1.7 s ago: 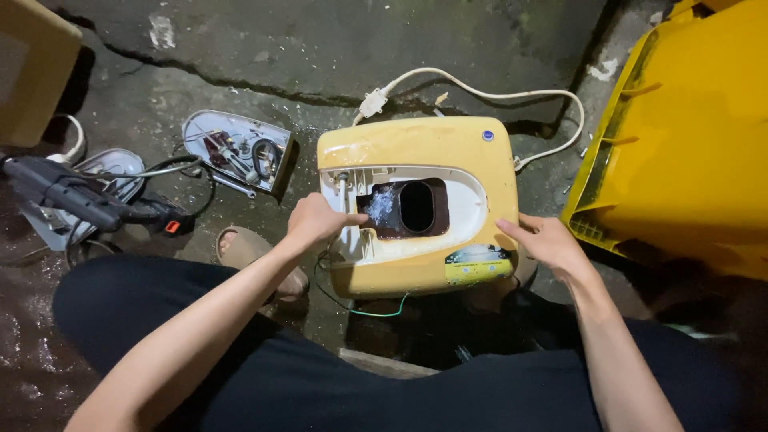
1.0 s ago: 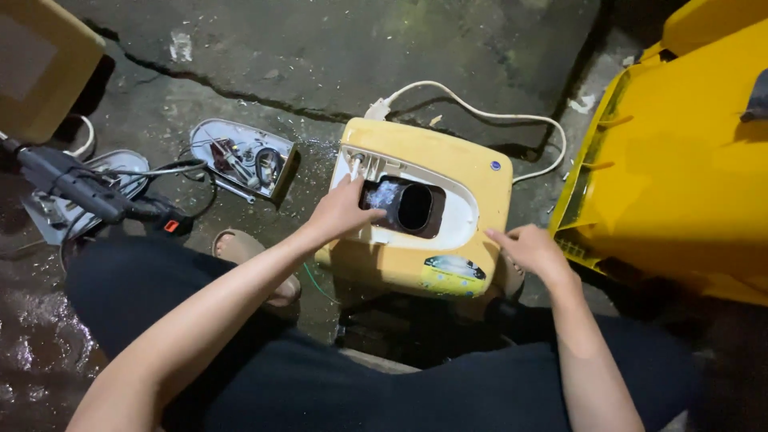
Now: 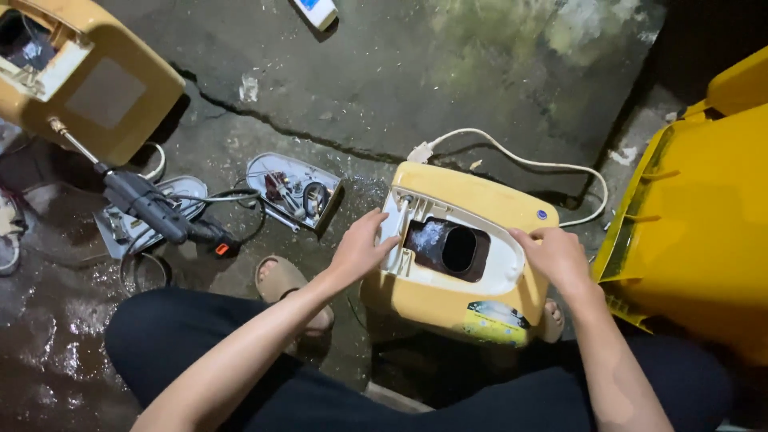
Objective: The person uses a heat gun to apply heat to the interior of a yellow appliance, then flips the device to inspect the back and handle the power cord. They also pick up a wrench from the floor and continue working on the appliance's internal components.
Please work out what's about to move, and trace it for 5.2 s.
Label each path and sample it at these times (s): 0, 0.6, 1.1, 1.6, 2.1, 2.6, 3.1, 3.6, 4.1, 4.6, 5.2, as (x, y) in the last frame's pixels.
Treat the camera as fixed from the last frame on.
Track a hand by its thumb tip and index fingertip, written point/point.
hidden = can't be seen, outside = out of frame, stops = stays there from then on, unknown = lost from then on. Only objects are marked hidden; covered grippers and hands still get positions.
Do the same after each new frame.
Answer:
small silver wrench: (280, 217) (280, 217) (280, 217) (280, 217) (272, 214) hidden hidden hidden (310, 203) (369, 119) (412, 90)
gray-handled screwdriver: (288, 197) (288, 197) (288, 197) (288, 197) (288, 197) (263, 196) (267, 203) (270, 204) (307, 184) (363, 108) (373, 120)
left hand: (399, 237)/(385, 213) (405, 237)/(400, 201) (356, 200)/(343, 173) (303, 233)/(293, 236) (292, 215)/(288, 220) (281, 206)/(273, 217) (282, 221)/(276, 229) (285, 220)/(283, 232) (323, 214)/(321, 213) (371, 135)/(368, 131) (376, 142)/(372, 132)
right hand: (513, 233)/(528, 243) (482, 223)/(489, 211) (473, 228)/(480, 215) (445, 263)/(455, 241) (449, 268)/(457, 250) (448, 269)/(457, 250) (446, 267)/(457, 248) (440, 265)/(455, 246) (434, 264)/(448, 246) (433, 263)/(446, 247) (429, 271)/(445, 253)

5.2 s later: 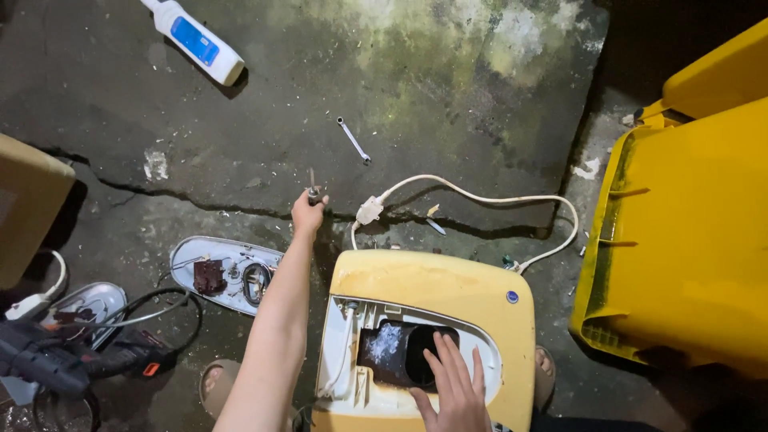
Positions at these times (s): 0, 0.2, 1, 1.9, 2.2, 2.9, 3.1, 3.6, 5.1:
gray-handled screwdriver: (313, 193) (322, 177) (327, 191) hidden hidden (263, 206) (274, 196) (281, 193) (255, 218)
left hand: (325, 201)/(318, 189) (331, 186)/(326, 177) (338, 202)/(328, 199) (297, 245)/(294, 241) (294, 249)/(295, 240) (281, 190)/(279, 205) (294, 185)/(290, 200) (295, 185)/(297, 197) (230, 221)/(231, 231)
right hand: (412, 388)/(426, 355) (410, 386)/(424, 353) (409, 390)/(424, 355) (411, 395)/(427, 358) (412, 395)/(429, 359) (413, 397)/(429, 359) (414, 398)/(429, 360) (414, 401)/(429, 362) (418, 406)/(438, 370)

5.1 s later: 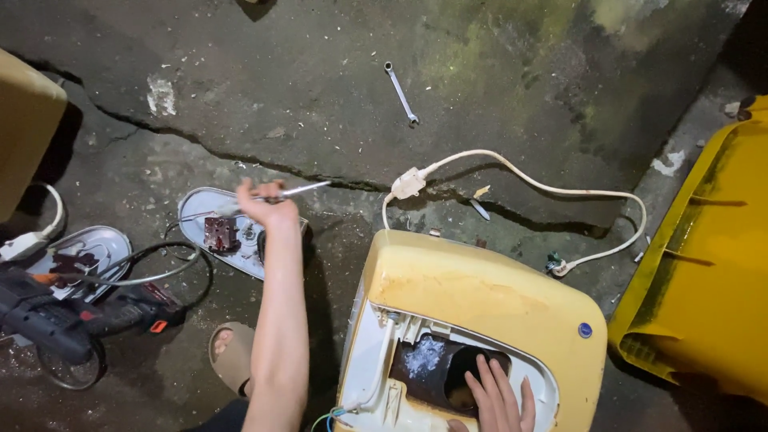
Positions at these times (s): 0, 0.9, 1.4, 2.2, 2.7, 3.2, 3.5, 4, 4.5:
yellow water heater with sticker: (473, 355) (473, 355) (473, 355) (473, 355) (473, 355) (473, 355) (473, 355) (454, 357) (439, 324)
gray-handled screwdriver: (282, 193) (318, 184) (406, 63) (399, 56) (422, 95) stops
left hand: (248, 182)/(250, 194) (300, 163)/(312, 167) (381, 48)/(396, 58) (364, 68)/(354, 68) (370, 86)/(367, 83) outside/(414, 380) outside outside (459, 419)/(450, 367)
right hand: (443, 417)/(466, 378) (441, 412)/(463, 376) (442, 401)/(453, 370) (447, 389)/(445, 375) (433, 405)/(455, 368) (446, 401)/(466, 372) (501, 406)/(501, 378) (643, 364)/(645, 336) (639, 358)/(648, 331)

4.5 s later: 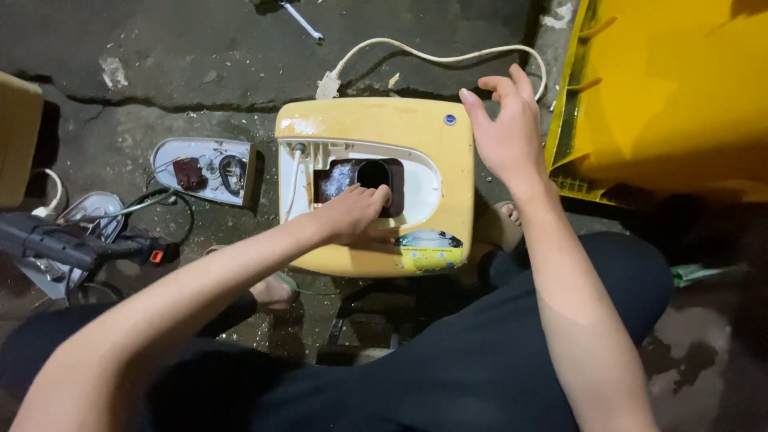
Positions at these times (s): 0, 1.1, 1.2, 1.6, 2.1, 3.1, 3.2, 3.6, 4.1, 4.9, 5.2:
yellow water heater with sticker: (376, 187) (357, 191) (354, 190) (357, 185) (359, 180) (358, 175) (359, 175) (355, 179) (355, 179) (360, 188) (336, 185)
left hand: (394, 240)/(380, 204) (363, 261)/(370, 225) (361, 261)/(369, 224) (391, 198)/(392, 187) (418, 191)/(415, 180) (417, 185)/(417, 172) (418, 181)/(420, 167) (397, 90)/(405, 27) (356, 168)/(356, 155) (373, 268)/(364, 224) (349, 258)/(341, 234)
right hand: (467, 99)/(482, 88) (486, 85)/(497, 83) (487, 86)/(498, 84) (486, 91)/(498, 82) (478, 80)/(492, 71) (479, 77)/(493, 67) (479, 76)/(493, 67) (499, 68)/(506, 61) (499, 70)/(505, 66) (483, 69)/(492, 71) (508, 64)/(510, 73)

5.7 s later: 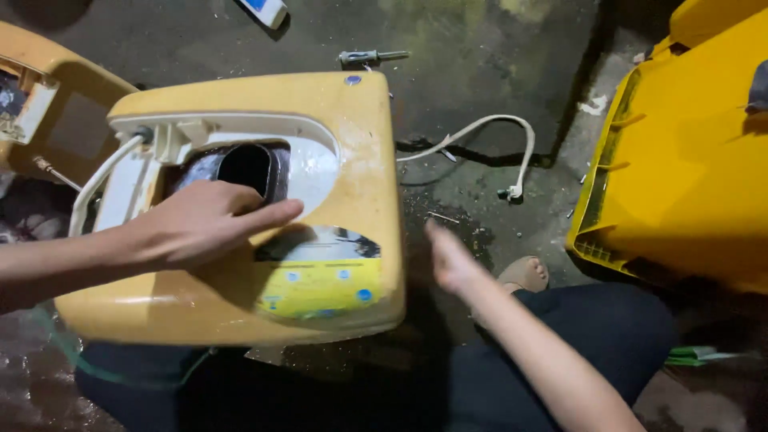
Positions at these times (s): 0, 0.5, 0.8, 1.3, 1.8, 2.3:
yellow water heater with sticker: (246, 210) (264, 232) (313, 213) (333, 215) (347, 225) (334, 200)
white power cord with plug: (462, 132) (442, 111) (462, 83) (454, 72) (432, 133) (430, 117)
left hand: (297, 208)/(253, 243) (325, 230)/(273, 251) (370, 222)/(321, 243) (387, 225)/(351, 240) (368, 264)/(353, 249) (315, 213)/(316, 191)
right hand: (432, 225)/(434, 232) (450, 220)/(432, 238) (493, 186)/(471, 196) (526, 163)/(515, 177) (511, 166)/(519, 176) (516, 148)/(523, 152)

